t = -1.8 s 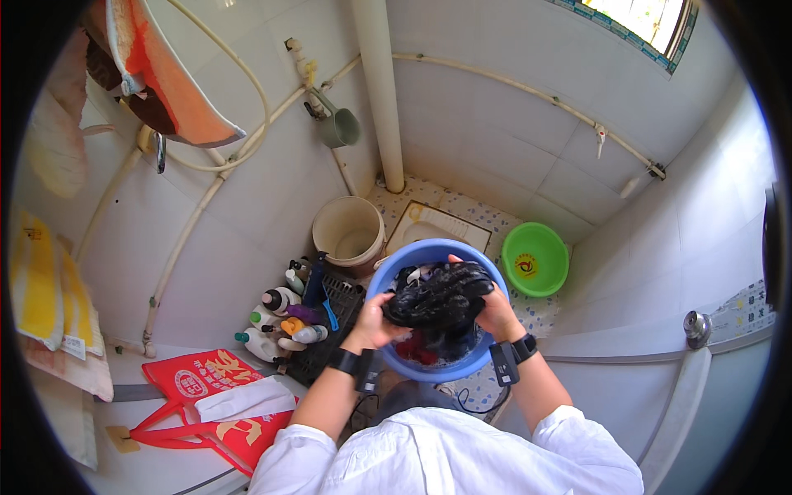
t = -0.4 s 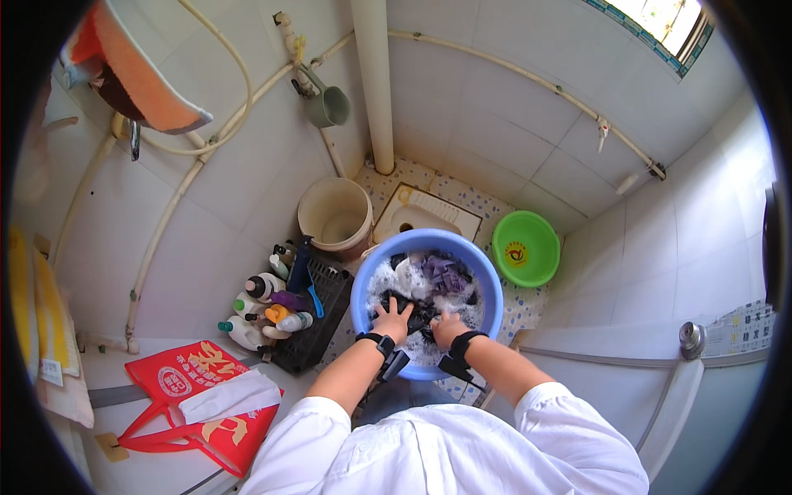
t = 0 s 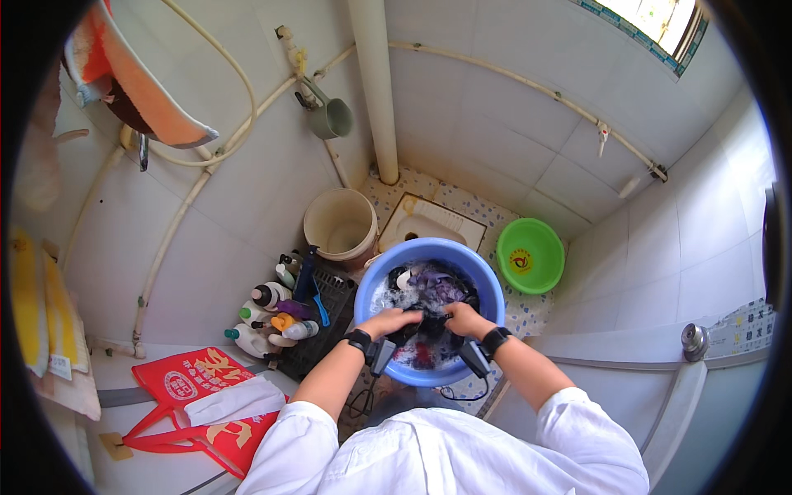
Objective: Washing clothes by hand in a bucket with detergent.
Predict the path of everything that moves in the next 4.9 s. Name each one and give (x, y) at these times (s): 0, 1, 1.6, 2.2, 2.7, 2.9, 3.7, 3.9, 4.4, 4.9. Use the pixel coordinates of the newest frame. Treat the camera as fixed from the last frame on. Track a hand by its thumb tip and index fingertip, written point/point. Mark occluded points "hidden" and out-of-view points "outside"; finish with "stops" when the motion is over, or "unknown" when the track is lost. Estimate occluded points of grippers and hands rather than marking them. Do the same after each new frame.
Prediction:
black garment: (427, 325) (426, 324) (420, 313) (425, 311) (430, 322) (419, 313) (432, 311) (429, 300) (422, 312) (419, 317)
left hand: (413, 308)/(416, 310) (424, 297)/(428, 298) (422, 322)/(410, 317) (419, 301)/(438, 306) (407, 300)/(412, 307) (414, 315)/(416, 312) (413, 301)/(419, 302) (430, 311)/(436, 308) (397, 312)/(396, 301) (407, 330)/(405, 321)
right hand: (451, 321)/(443, 313) (431, 324)/(433, 305) (433, 332)/(430, 325) (438, 311)/(433, 290) (454, 334)/(453, 310) (424, 351)/(425, 308) (445, 305)/(430, 294) (436, 297)/(430, 280) (454, 328)/(448, 290) (439, 335)/(434, 321)

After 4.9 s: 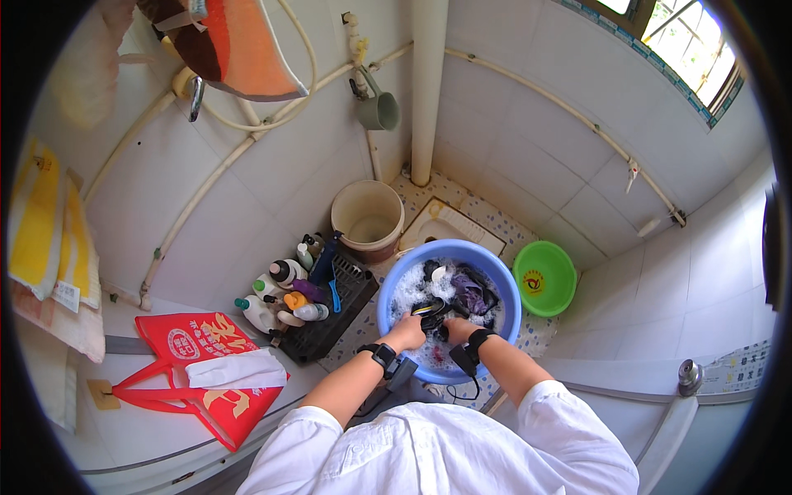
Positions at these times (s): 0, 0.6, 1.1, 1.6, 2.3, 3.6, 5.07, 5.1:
black garment: (432, 317) (443, 302) (440, 311) (432, 335) (436, 310) (459, 277) (456, 288) (457, 290)
left hand: (419, 328)/(418, 319) (448, 318)/(455, 314) (414, 315)/(416, 294) (415, 337)/(427, 319) (448, 296)/(443, 294) (463, 326)/(441, 264) (420, 270)/(442, 282) (422, 272)/(441, 280)
right hand: (448, 338)/(444, 324) (458, 310)/(453, 300) (466, 328)/(465, 300) (448, 342)/(443, 328) (443, 340)/(457, 299) (492, 290)/(482, 272) (465, 300)/(463, 285) (466, 299)/(464, 285)

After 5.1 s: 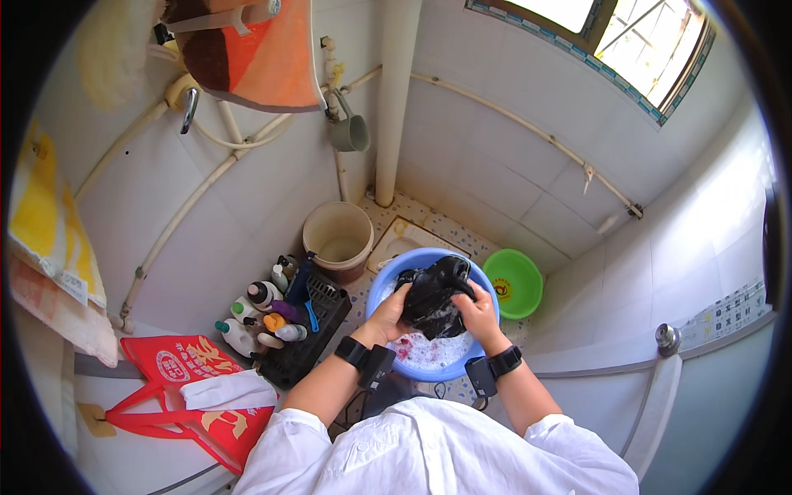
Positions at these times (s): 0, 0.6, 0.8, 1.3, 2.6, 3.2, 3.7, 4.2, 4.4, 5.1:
black garment: (434, 298) (430, 311) (440, 308) (463, 288) (507, 287) stops
pink and red garment: (402, 349) (402, 349) (402, 349) (402, 349) (392, 341) (427, 333) (439, 301) (445, 299) (434, 323) (433, 330)
left hand: (411, 276)/(427, 283) (422, 294)/(413, 283) (424, 281)/(421, 285) (421, 292)/(414, 296) (402, 312)/(387, 310) (433, 311)/(433, 315) (428, 266)/(428, 269) (433, 295)/(439, 300) (436, 319)/(440, 319) (401, 314)/(398, 311)
right hand: (454, 296)/(450, 284) (452, 289)/(437, 293) (465, 283)/(452, 288) (503, 263)/(489, 263) (512, 265)/(507, 266) (431, 350)/(435, 324) (451, 302)/(441, 294) (457, 286)/(451, 279) (440, 309)/(443, 298) (416, 352)/(415, 320)

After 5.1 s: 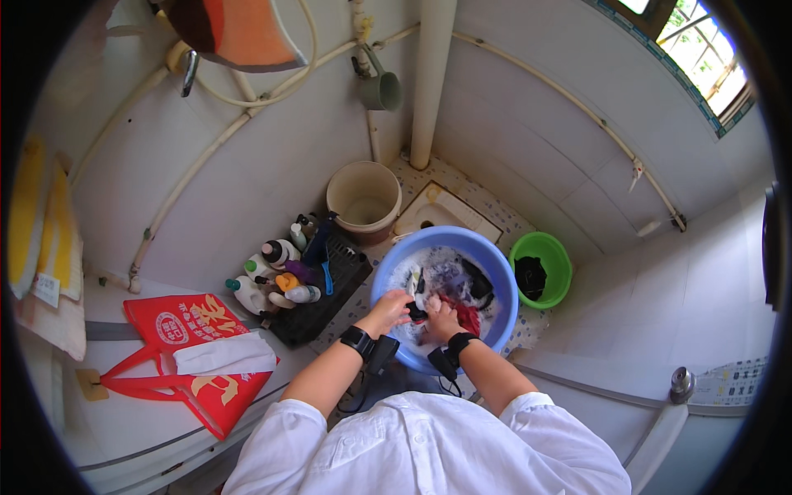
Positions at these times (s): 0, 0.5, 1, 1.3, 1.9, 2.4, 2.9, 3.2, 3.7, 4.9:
pink and red garment: (443, 313) (457, 296) (460, 279) (463, 280) (452, 296) (429, 311) (438, 294) (452, 290) (431, 304) (456, 309)
left hand: (409, 294)/(408, 289) (430, 299)/(433, 264) (442, 265)/(444, 259) (470, 279)/(463, 264) (444, 262)/(452, 274) (411, 289)/(417, 290) (380, 242)/(385, 245) (395, 256)/(393, 248) (394, 277)/(393, 274) (444, 294)/(443, 287)
right hand: (421, 334)/(426, 299) (490, 294)/(477, 276) (509, 278)/(496, 253) (491, 276)/(482, 265) (474, 319)/(466, 302) (462, 300)/(467, 284) (506, 282)/(501, 275) (518, 292)/(517, 282) (470, 294)/(470, 282) (448, 300)/(449, 289)

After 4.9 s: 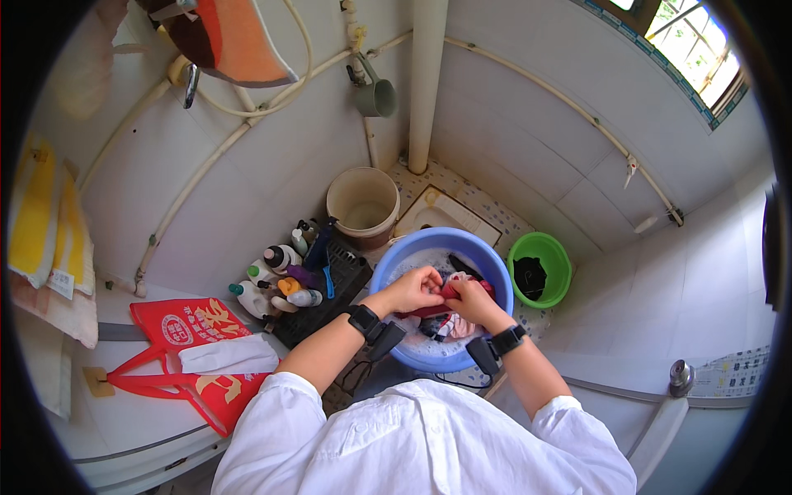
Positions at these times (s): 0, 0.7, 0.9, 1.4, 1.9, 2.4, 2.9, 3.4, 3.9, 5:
pink and red garment: (453, 307) (468, 295) (460, 296) (430, 296) (450, 300) (436, 292) (454, 290) (447, 299) (418, 287) (424, 297)
left hand: (441, 292)/(441, 286) (403, 296)/(399, 285) (388, 290)/(387, 282) (380, 248)/(398, 254) (429, 279)/(443, 289) (419, 268)/(425, 262) (427, 272)/(438, 280) (423, 277)/(432, 283) (347, 245)/(348, 241) (419, 279)/(432, 269)
right hand: (446, 298)/(447, 288) (520, 265)/(512, 262) (515, 260)/(506, 261) (474, 309)/(469, 299) (428, 283)/(433, 284) (445, 320)/(448, 306) (436, 275)/(437, 279) (425, 283)/(434, 282) (476, 293)/(483, 272) (446, 296)/(442, 270)

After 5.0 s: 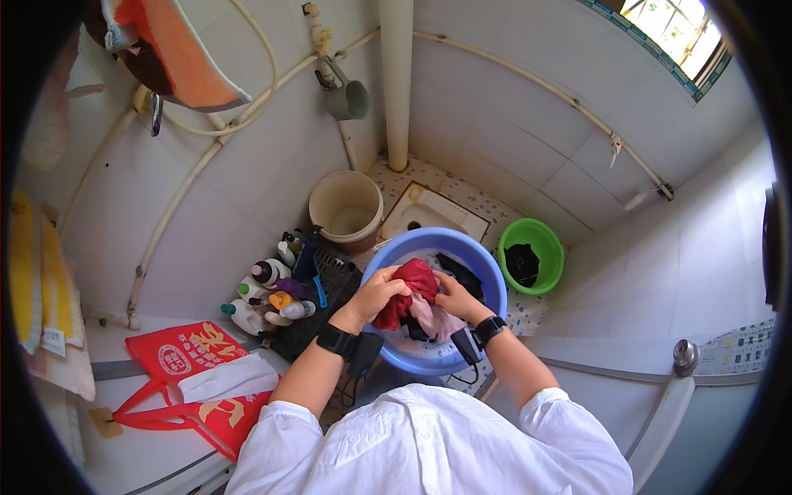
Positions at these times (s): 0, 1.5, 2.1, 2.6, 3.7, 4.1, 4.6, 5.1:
pink and red garment: (415, 301) (425, 295) (419, 294) (416, 305) (434, 303) (426, 300) (424, 297) (419, 305)
left hand: (406, 284)/(419, 272) (398, 276)/(393, 272) (416, 332)/(410, 293) (382, 291)/(390, 285) (389, 285)/(399, 279) (383, 292)/(388, 288) (396, 302)/(400, 303) (283, 320)/(284, 319)
right hand: (437, 296)/(430, 270) (475, 286)/(485, 278) (421, 317)/(427, 289) (455, 303)/(461, 293) (493, 288)/(482, 285) (474, 290)/(470, 291) (418, 317)/(415, 302) (446, 319)/(441, 309)

